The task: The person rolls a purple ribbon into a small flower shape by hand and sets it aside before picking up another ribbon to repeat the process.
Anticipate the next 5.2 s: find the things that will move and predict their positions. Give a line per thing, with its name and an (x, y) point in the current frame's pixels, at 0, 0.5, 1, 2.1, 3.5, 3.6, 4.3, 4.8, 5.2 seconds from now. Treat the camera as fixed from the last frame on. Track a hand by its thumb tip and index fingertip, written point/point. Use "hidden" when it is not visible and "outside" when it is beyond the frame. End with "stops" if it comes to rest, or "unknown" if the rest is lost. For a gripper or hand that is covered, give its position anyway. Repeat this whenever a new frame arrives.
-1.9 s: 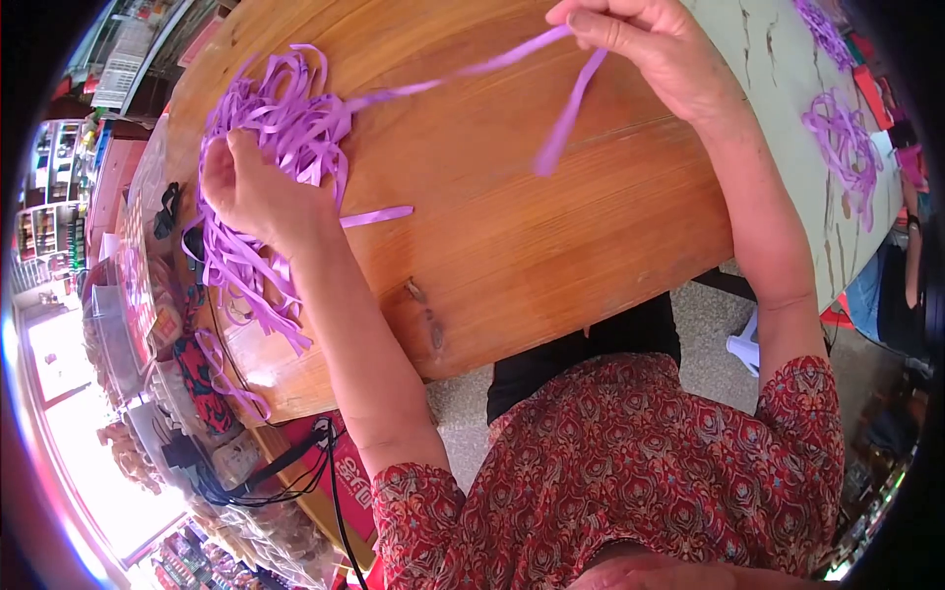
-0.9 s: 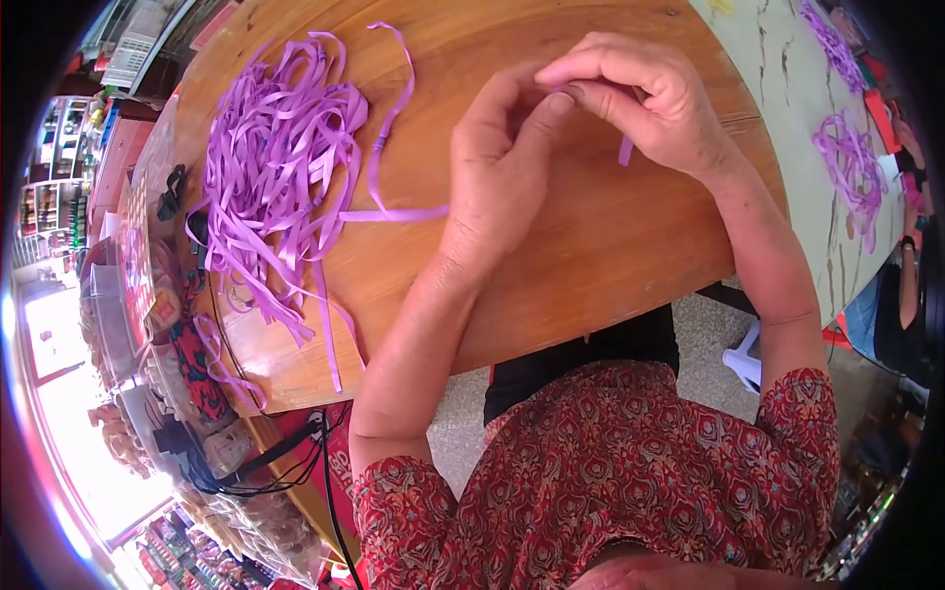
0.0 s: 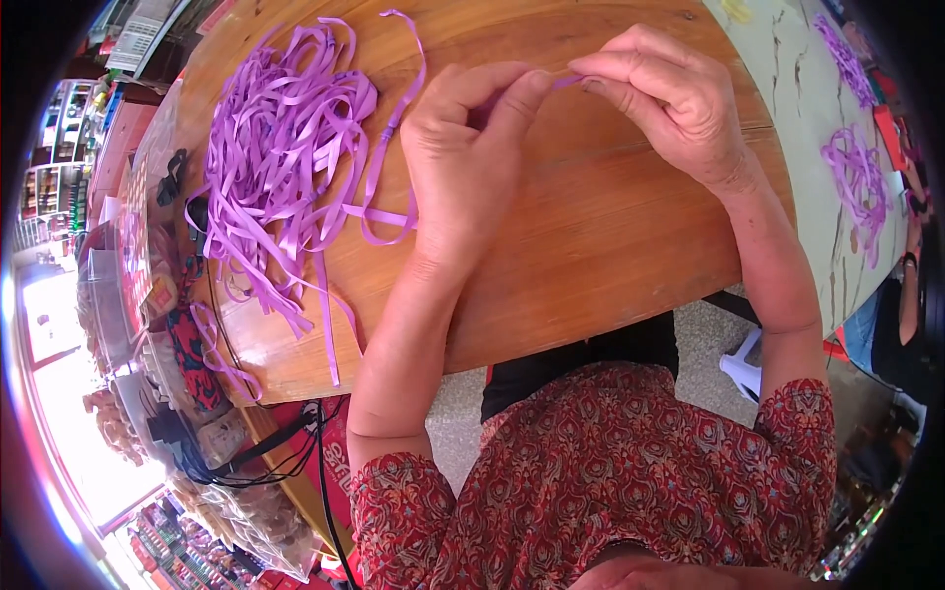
purple ribbon strip: (565, 81) (567, 83) (561, 85) (561, 65) (554, 119) (558, 120) (548, 85) stops
left hand: (535, 78)/(532, 75) (547, 89)/(553, 90) (545, 94)/(546, 92) (545, 91)/(539, 75) (553, 107)/(551, 108) (556, 110)/(552, 111) (550, 86)/(548, 93) (550, 95)/(553, 83) (532, 85)/(537, 81)
right hand: (599, 84)/(583, 65) (601, 90)/(588, 61) (593, 95)/(579, 67) (582, 89)/(545, 55) (597, 107)/(577, 86) (591, 104)/(571, 84) (602, 110)/(608, 74) (594, 91)/(580, 97) (594, 105)/(595, 75)

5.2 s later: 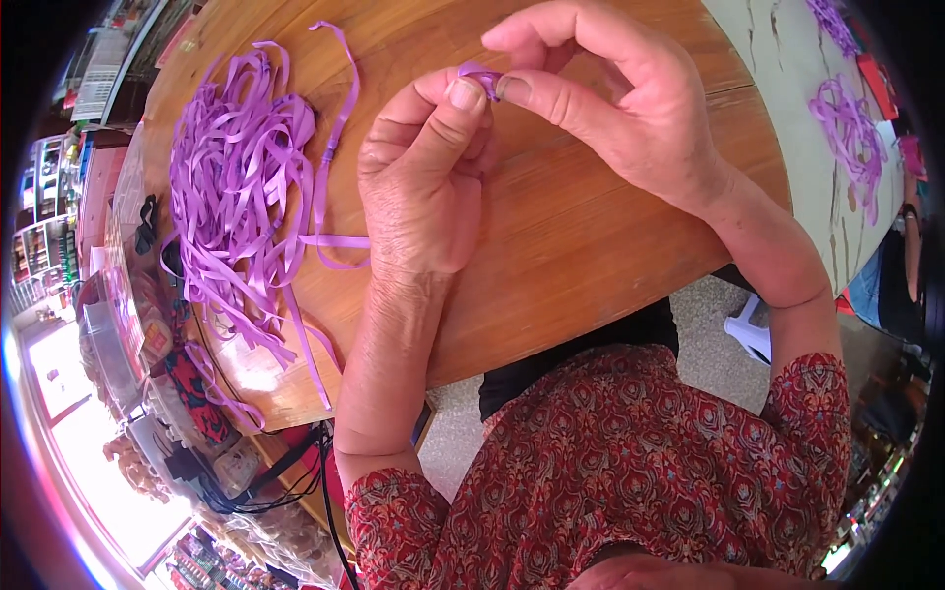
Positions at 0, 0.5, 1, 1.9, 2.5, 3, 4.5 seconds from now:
purple ribbon strip: (481, 77) (492, 75) (511, 77) (351, 277) (502, 98) (500, 87) (492, 77)
left hand: (462, 82)/(469, 75) (479, 88)/(486, 82) (503, 89)/(504, 72) (496, 87)/(507, 93) (463, 95)/(460, 98) (450, 80)/(455, 88) (443, 77)/(449, 87)
right hand: (528, 98)/(522, 61) (552, 84)/(544, 61) (574, 97)/(565, 89) (554, 111)/(538, 66) (563, 108)/(547, 86) (540, 115)/(512, 32) (563, 84)/(531, 7)

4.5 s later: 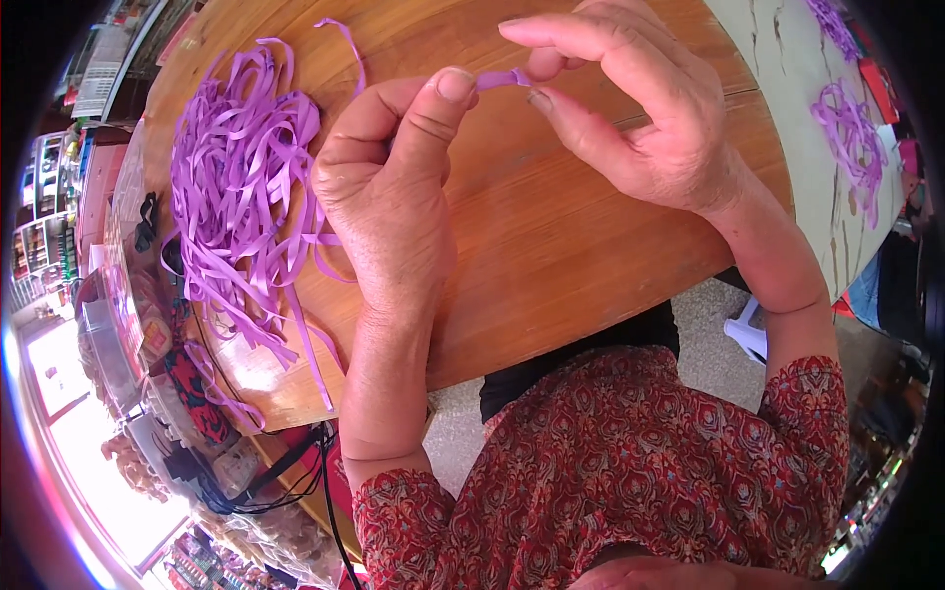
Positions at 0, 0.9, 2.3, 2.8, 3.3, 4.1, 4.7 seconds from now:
purple ribbon strip: (499, 78) (534, 80) (528, 112) (522, 95) (488, 69) (495, 89) (509, 124)
left hand: (450, 78)/(456, 88) (478, 97)/(473, 98) (488, 98)/(478, 84) (488, 102)/(481, 86) (501, 99)/(498, 75) (474, 104)/(491, 98) (500, 106)/(504, 98)
right hand: (570, 86)/(540, 9) (608, 77)/(584, 35) (564, 132)/(521, 107) (572, 113)/(496, 69) (555, 100)/(506, 53) (542, 96)/(506, 64) (569, 126)/(533, 83)

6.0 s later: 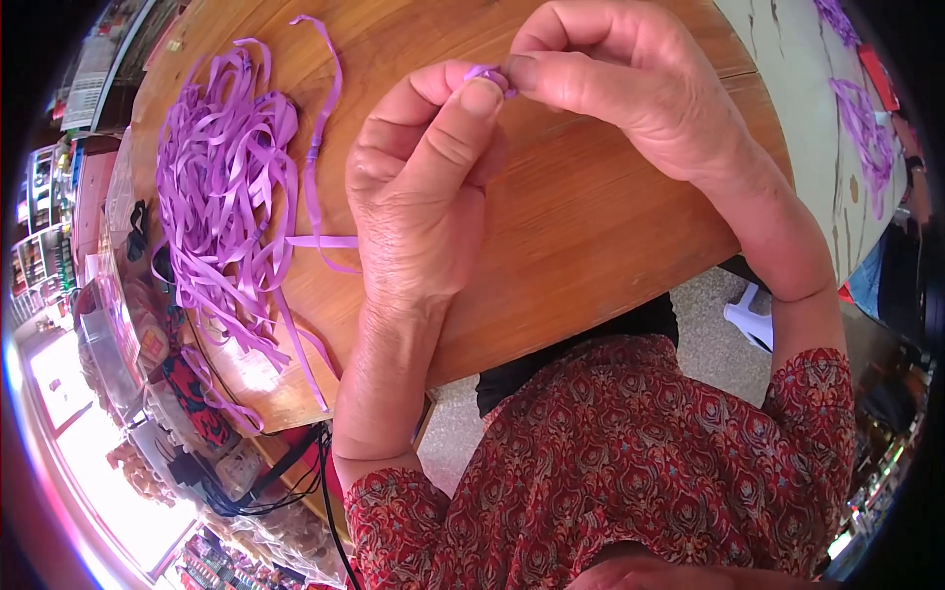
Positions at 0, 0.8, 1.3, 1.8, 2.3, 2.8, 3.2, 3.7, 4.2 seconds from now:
purple ribbon strip: (489, 77) (495, 80) (505, 77) (505, 67) (510, 86) (507, 96) (488, 82) (497, 78) (506, 74)
left hand: (470, 87)/(478, 68) (462, 103)/(473, 78) (482, 96)/(490, 65) (449, 82)/(463, 78) (472, 94)/(477, 84) (477, 104)/(468, 95) (450, 95)/(437, 89) unknown
right hand: (533, 70)/(529, 74) (534, 63)/(515, 45) (584, 88)/(564, 69) (607, 97)/(584, 75) (537, 121)/(495, 9) (562, 95)/(563, 71) (559, 79)/(563, 58) (538, 129)/(508, 29) (561, 67)/(552, 51)

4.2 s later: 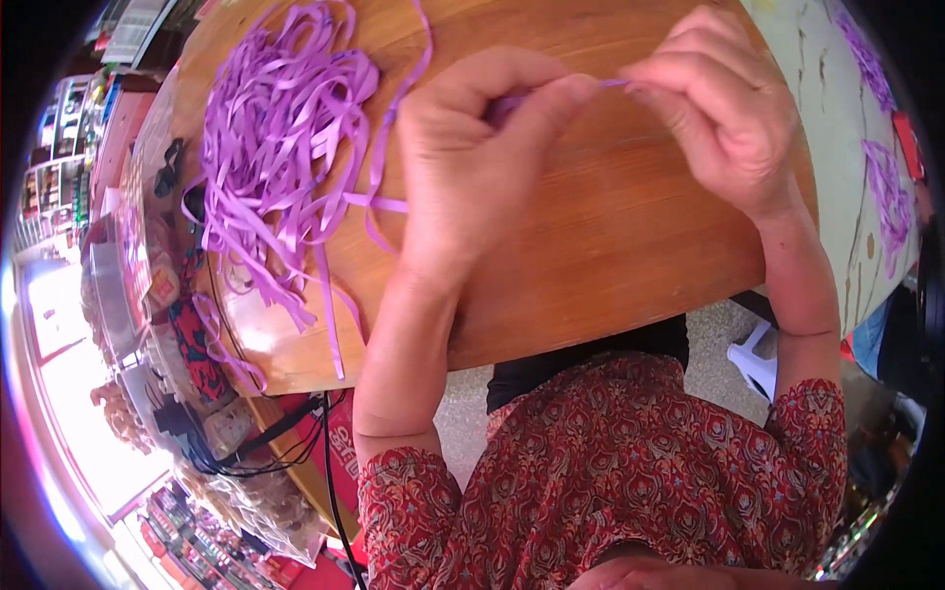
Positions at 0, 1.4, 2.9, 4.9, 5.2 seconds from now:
purple ribbon strip: (610, 83) (536, 163) (492, 140) (476, 62) (449, 131)
left hand: (575, 84)/(566, 79) (373, 119)/(389, 98) (483, 154)/(480, 125) (190, 234)/(200, 218) (174, 219)/(182, 196)
right hand: (656, 88)/(655, 74) outside (517, 140)/(477, 114) (837, 98)/(829, 80) (808, 98)/(801, 80)

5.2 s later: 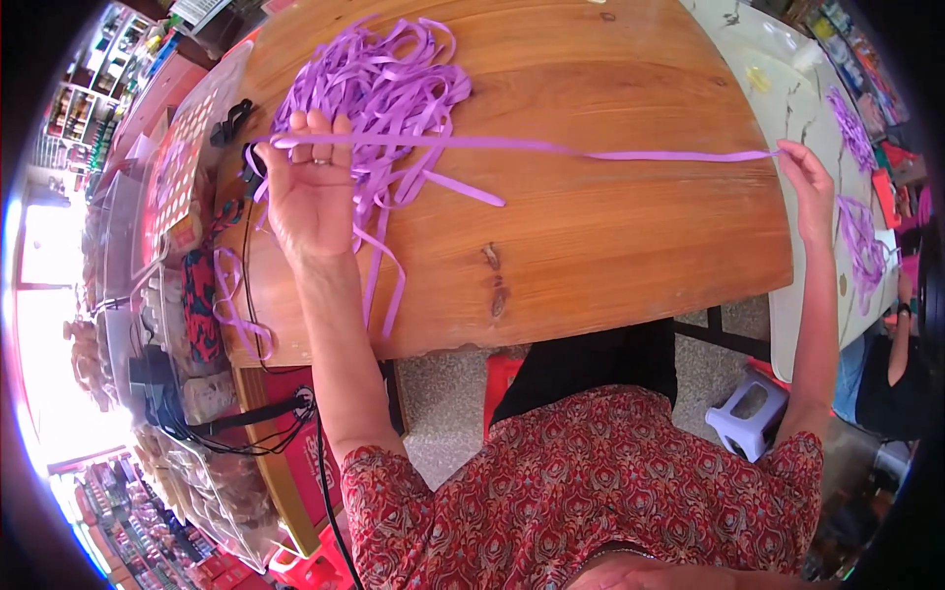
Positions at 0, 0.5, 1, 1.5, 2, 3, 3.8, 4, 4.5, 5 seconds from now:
purple ribbon strip: (524, 145) (556, 137) (548, 121) (557, 123) (597, 181) (574, 165) (569, 167) (570, 166) (579, 145) (569, 137)
left hand: (258, 147)/(275, 129) (486, 142)/(491, 119) (528, 154)/(532, 140) (548, 163)/(550, 153) (589, 192)/(589, 158) (576, 186)/(574, 163) (574, 183)/(571, 168) (570, 184)/(567, 162) (544, 165)/(537, 114) (547, 172)/(550, 149)
right hand: (785, 157)/(780, 143) (653, 136)/(638, 115) (590, 160)/(581, 135) (603, 155)/(589, 100) (604, 175)/(594, 106) (593, 175)/(579, 159) (593, 187)/(583, 182) (597, 172)/(583, 178) (611, 163)/(598, 156) (605, 164)/(589, 136)

